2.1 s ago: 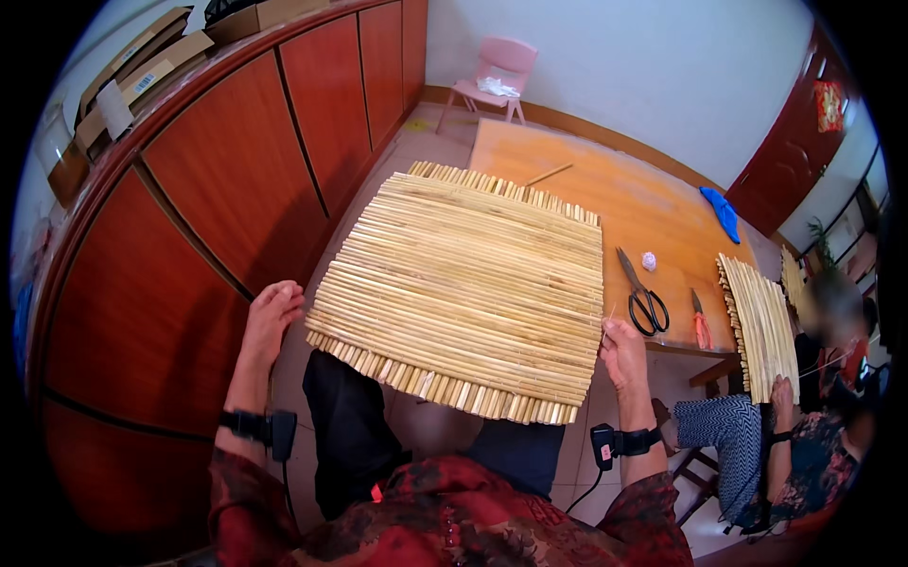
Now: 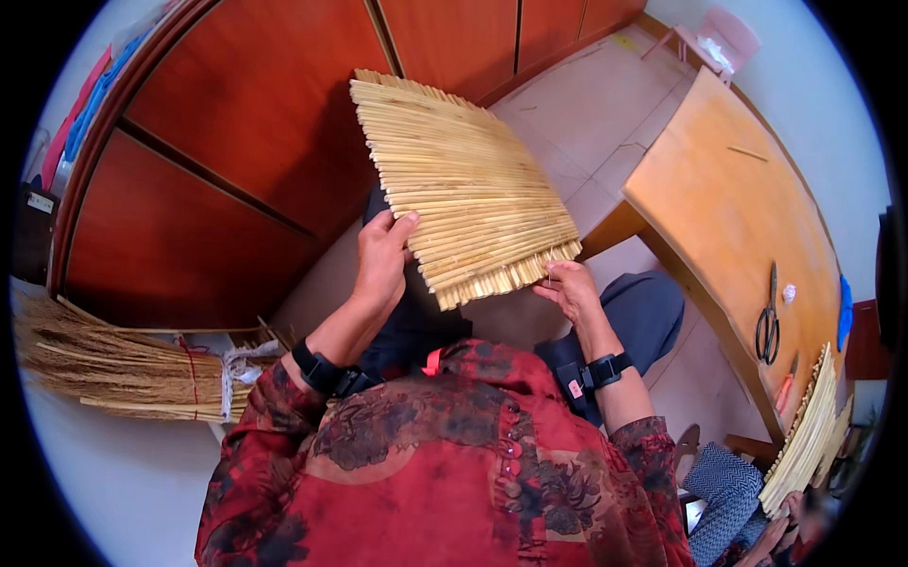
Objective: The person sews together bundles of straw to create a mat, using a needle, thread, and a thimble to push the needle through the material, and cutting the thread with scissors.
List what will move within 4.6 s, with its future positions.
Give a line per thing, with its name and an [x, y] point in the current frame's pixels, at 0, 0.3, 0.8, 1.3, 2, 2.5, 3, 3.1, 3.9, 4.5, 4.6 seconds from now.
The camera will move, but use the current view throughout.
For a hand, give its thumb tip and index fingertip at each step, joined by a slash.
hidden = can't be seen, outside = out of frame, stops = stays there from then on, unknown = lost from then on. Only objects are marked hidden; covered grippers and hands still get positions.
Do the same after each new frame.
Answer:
square straw mat: [465, 191] [488, 232] [496, 228] [501, 218] [501, 218] [501, 218] [502, 210] [505, 211] [507, 190] stops
ball of white thread: [789, 293] [789, 293] [789, 293] [789, 293] [789, 293] [789, 293] [772, 290] [768, 290] [605, 289] [586, 284] [582, 284]
left hand: [412, 210]/[420, 210] [454, 256]/[457, 253] [446, 266]/[453, 274] [344, 263]/[350, 266] [388, 244]/[394, 245] [464, 206]/[478, 204] [525, 287]/[537, 280] [538, 288]/[550, 282] [594, 305]/[626, 273] [568, 306]/[600, 269] [569, 307]/[600, 273]
right hand: [546, 264]/[541, 264] [546, 300]/[547, 302] [557, 307]/[557, 305] [621, 275]/[618, 270] [577, 295]/[576, 291] [768, 313]/[768, 312] [767, 288]/[766, 288] [772, 282]/[769, 282] [603, 321]/[605, 308] stops

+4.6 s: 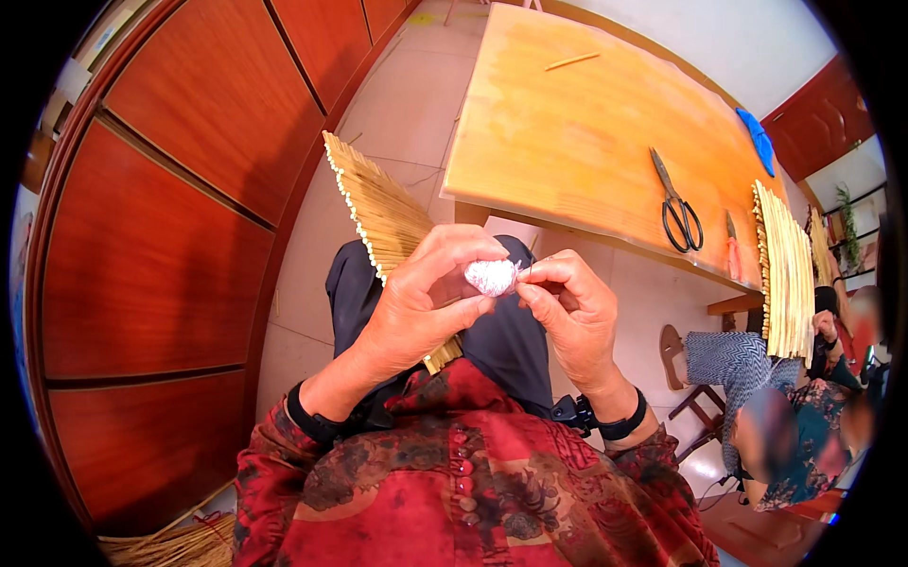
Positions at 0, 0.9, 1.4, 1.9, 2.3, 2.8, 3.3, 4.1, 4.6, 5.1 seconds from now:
ball of white thread: [491, 276] [468, 279] [473, 286] [472, 290] [473, 290] [473, 294] [475, 287] [483, 292] stops
left hand: [491, 302]/[502, 257] [468, 309]/[476, 219] [476, 317]/[480, 262] [476, 319]/[481, 265] [477, 316]/[482, 258] [481, 315]/[484, 280] [474, 282]/[490, 263] [479, 309]/[491, 272] [478, 307]/[490, 274] [464, 281]/[492, 284]
right hand: [524, 291]/[526, 280] [503, 286]/[504, 264] [514, 283]/[521, 269] [517, 289]/[519, 278] [504, 294]/[505, 279] [508, 296]/[512, 286] [497, 303]/[498, 287] [516, 295]/[516, 286] [513, 305]/[513, 287] [524, 292]/[525, 280]

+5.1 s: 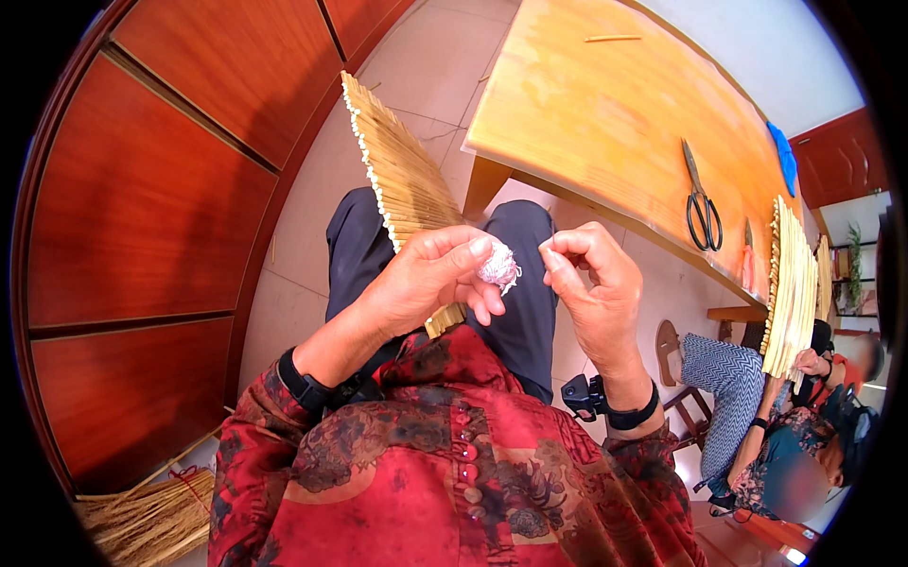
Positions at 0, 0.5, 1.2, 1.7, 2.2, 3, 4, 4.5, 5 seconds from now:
ball of white thread: [497, 264] [496, 253] [488, 251] [489, 253] [486, 254] [462, 237] [548, 183] [598, 159] [620, 154]
left hand: [482, 242]/[510, 250] [486, 246]/[513, 236] [476, 259]/[501, 243] [473, 248]/[499, 253] [468, 243]/[493, 261] [437, 215]/[486, 216] [559, 168]/[561, 175] [599, 166]/[597, 158] [611, 161]/[622, 147]
right hand: [544, 263]/[549, 250] [519, 264]/[524, 252] [536, 265]/[541, 256] [534, 261]/[532, 232] [532, 257]/[535, 247] [560, 252]/[562, 245] [722, 319]/[724, 320] [681, 326]/[682, 325] [659, 292]/[655, 291]

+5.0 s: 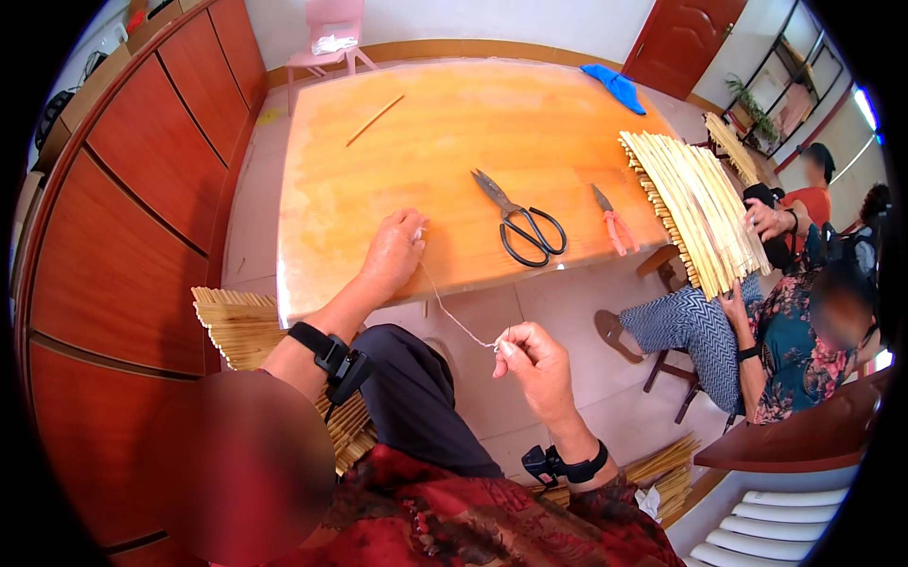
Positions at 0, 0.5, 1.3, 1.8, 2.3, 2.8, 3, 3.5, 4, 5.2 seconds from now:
ball of white thread: [418, 232] [405, 234] [521, 246] [517, 248] [517, 248] [515, 234] [517, 238] [515, 236] hidden [326, 340]
left hand: [419, 241]/[422, 221] [409, 248]/[409, 219] [510, 239]/[519, 232] [456, 338]/[483, 305] [394, 328]/[401, 327] [286, 300]/[312, 296] [178, 288]/[208, 268] unknown
right hand: [503, 346]/[500, 346] [487, 331]/[483, 332] [492, 367]/[488, 367] [484, 350]/[484, 350] [466, 300]/[460, 300] [518, 225]/[514, 228] [525, 223]/[520, 227] [533, 226]/[526, 228] [507, 250]/[496, 250] outside

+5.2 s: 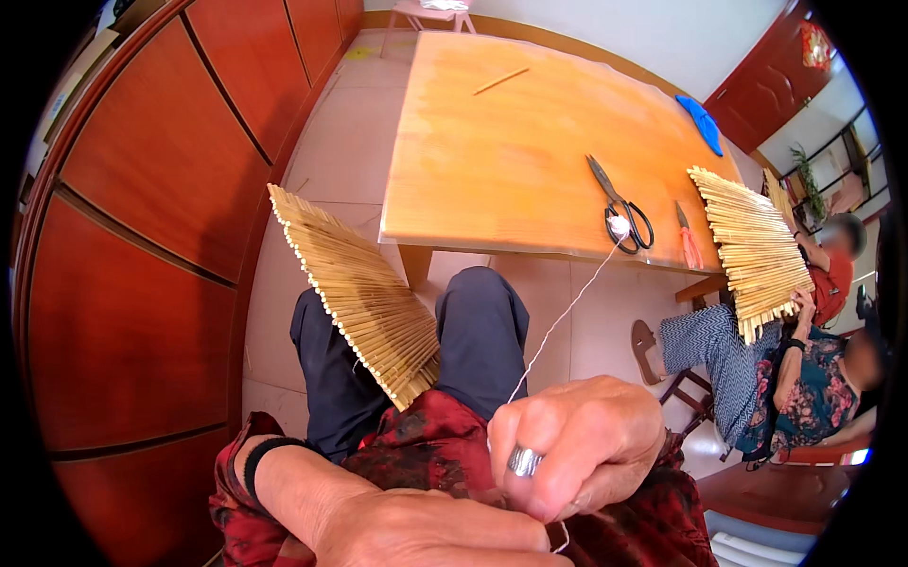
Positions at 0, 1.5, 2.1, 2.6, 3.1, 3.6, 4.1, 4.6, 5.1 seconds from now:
left hand: outside outside outside outside outside outside outside outside [559, 525]/[567, 510]
right hand: [544, 511]/[535, 498] [655, 520]/[657, 507] [730, 482]/[731, 494] [748, 460]/[737, 479] [746, 438]/[730, 460] [731, 445]/[713, 472] [736, 437]/[716, 471] [731, 439]/[710, 481] [705, 376]/[677, 405]

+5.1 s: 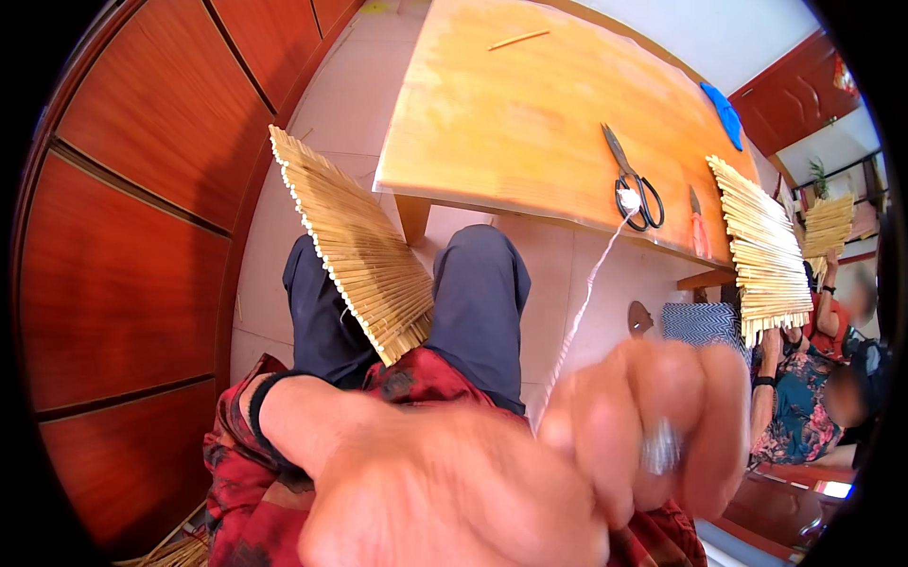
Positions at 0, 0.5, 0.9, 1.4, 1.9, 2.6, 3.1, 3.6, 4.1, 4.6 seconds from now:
left hand: [519, 516]/[532, 498] [474, 240]/[486, 237] [450, 245]/[460, 244] [428, 259]/[430, 251] [414, 261]/[416, 254] [411, 269]/[412, 260] [397, 270]/[399, 261] [400, 269]/[401, 261] [391, 259]/[391, 250] [395, 265]/[395, 256]
right hand: [707, 371]/[672, 398] [523, 237]/[516, 224] [470, 259]/[481, 239] [448, 240]/[457, 263] [454, 243]/[457, 249] [426, 247]/[438, 271] [454, 249]/[456, 249] [425, 248]/[431, 284] [435, 251]/[436, 248] [426, 251]/[429, 270]

